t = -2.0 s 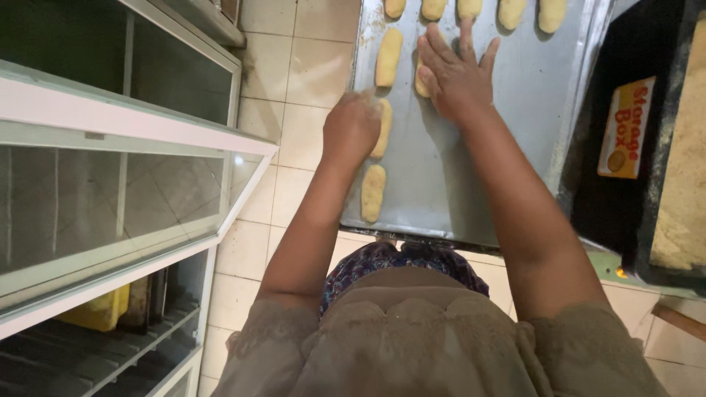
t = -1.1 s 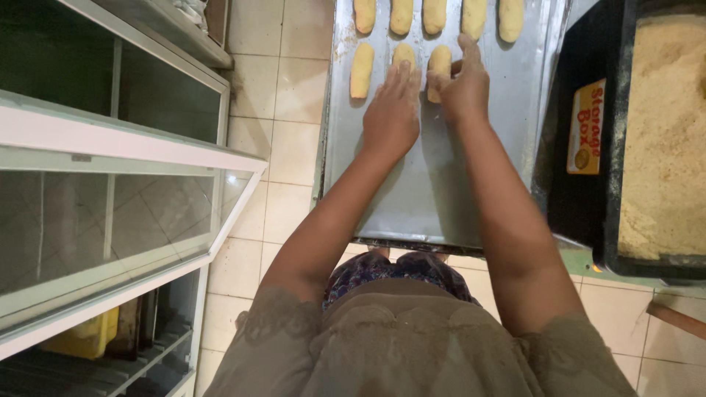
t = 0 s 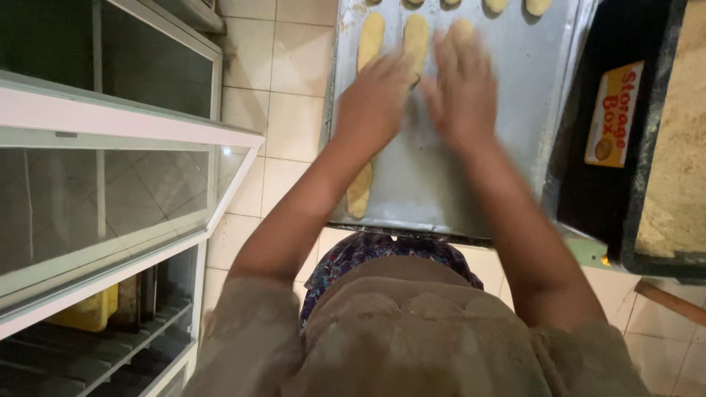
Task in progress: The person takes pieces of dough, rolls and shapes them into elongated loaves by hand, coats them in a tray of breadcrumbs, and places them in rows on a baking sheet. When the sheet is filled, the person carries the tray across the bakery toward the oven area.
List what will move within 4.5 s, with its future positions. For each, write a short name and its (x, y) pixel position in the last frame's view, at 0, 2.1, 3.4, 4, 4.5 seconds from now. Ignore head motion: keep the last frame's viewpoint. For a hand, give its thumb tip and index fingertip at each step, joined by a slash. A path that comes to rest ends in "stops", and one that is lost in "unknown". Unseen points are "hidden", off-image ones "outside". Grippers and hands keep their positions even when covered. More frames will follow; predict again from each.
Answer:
elongated dough loaf: (462, 35) (455, 52) stops
left hand: (394, 88)/(401, 60) (524, 164)/(531, 129) (572, 178)/(567, 171) outside/(691, 136) (696, 178)/outside
right hand: (425, 85)/(440, 37) outside (610, 203)/(601, 165) outside outside

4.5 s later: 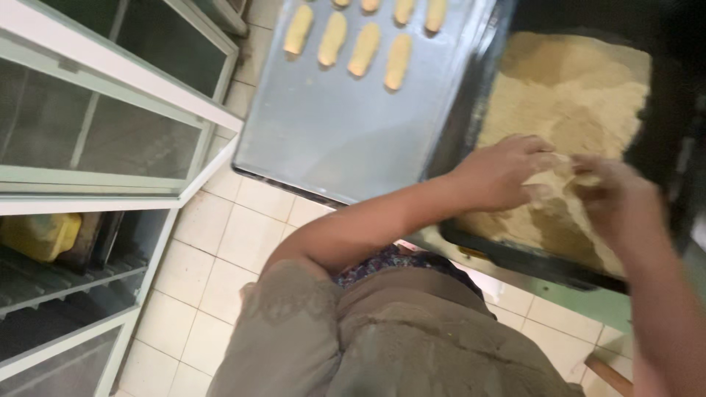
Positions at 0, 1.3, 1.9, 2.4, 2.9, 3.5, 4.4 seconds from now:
elongated dough loaf: outside outside (306, 33) (300, 70) (307, 100) (314, 130) hidden
elongated dough loaf: (436, 13) (436, 13) (417, 86) (404, 133) (379, 134) (383, 148) (379, 142)
elongated dough loaf: (397, 62) (397, 62) (397, 62) (397, 62) (397, 62) (407, 69) (407, 73)
elongated dough loaf: (557, 176) (319, 119) stops
left hand: (545, 193)/(561, 160) (323, 153)/(331, 139) unknown
right hand: (587, 197)/(575, 162) (332, 138)/(338, 112) unknown

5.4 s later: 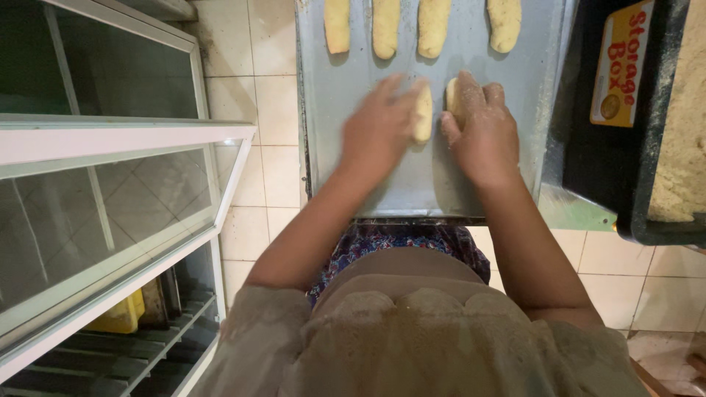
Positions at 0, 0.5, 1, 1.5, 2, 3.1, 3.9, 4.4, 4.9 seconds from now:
elongated dough loaf: (336, 24) (336, 24) (342, 18) (416, 181) (441, 170) hidden (425, 193) stops
elongated dough loaf: (504, 24) (504, 24) (511, 46) (501, 140) (475, 31) stops
left hand: (413, 123)/(417, 87) (391, 128)/(383, 95) (341, 23)/(338, 6) (419, 189)/(426, 157) (447, 184)/(455, 149) (419, 219)/(427, 183) (389, 125)/(406, 77) outside outside
right hand: (444, 120)/(464, 72) (453, 98)/(480, 52) (513, 22)/(529, 3) (495, 126)/(512, 101) unknown

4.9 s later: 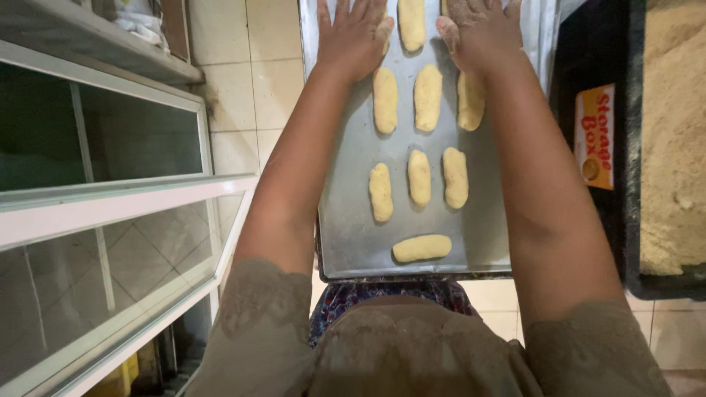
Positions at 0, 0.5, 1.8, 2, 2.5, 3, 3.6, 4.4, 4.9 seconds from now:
metal baking sheet: (425, 124) (425, 124) (403, 149) (341, 227) outside outside outside outside outside
elongated dough loaf: (382, 33) (252, 396) stops
elongated dough loaf: (291, 304) (245, 379) stops
left hand: (387, 22)/outside (349, 47)/(327, 8) (299, 251)/(304, 240) (311, 341)/(308, 324) outside outside outside outside outside

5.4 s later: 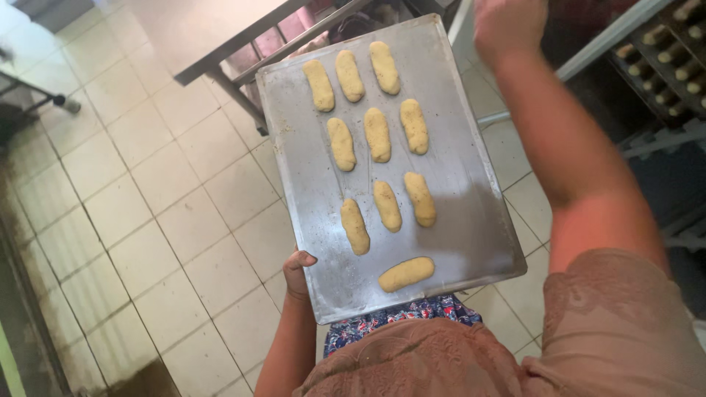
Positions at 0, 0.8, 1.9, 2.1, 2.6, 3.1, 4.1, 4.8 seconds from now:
metal baking sheet: (384, 168) (490, 205) (526, 175) (523, 170) (533, 160) (533, 157) (522, 162) (515, 163)
white-framed glass cabinet door: (474, 66) (426, 24) stops
left hand: (310, 260)/(331, 220) (418, 166)/(427, 178) (470, 132)/(461, 140) (467, 130)/(461, 143) (480, 125)/(474, 136) (478, 124)/(475, 134) (463, 128)/(459, 139) (456, 130)/(452, 140)
right hand: (482, 1)/(484, 8) (533, 291)/(534, 280) (546, 246)/(549, 243) (548, 235)/(550, 231) (556, 220)/(558, 217) (545, 213)/(548, 210) (537, 218)/(539, 217) (529, 220)/(534, 219)

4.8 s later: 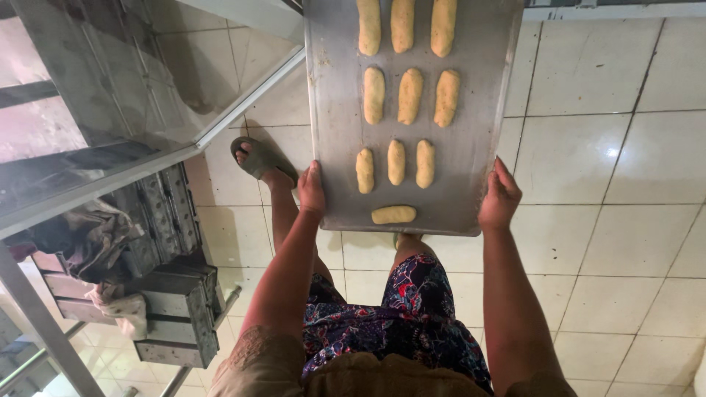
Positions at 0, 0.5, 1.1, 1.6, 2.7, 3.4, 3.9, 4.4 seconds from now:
metal baking sheet: (408, 110) (405, 118) (406, 119) (400, 119) (416, 110) (405, 91) (396, 105) (401, 112)
left hand: (313, 160)/(324, 161) (309, 166)/(321, 173) (307, 161)/(317, 162) (301, 146)/(312, 152) (314, 123)/(327, 129) (297, 41)/(317, 51) (294, 99)/(310, 105) (298, 132)/(310, 145)
right hand: (493, 168)/(499, 154) (495, 175)/(501, 160) (490, 171)/(492, 156) (480, 171)/(484, 157) (514, 110)/(517, 96) unknown

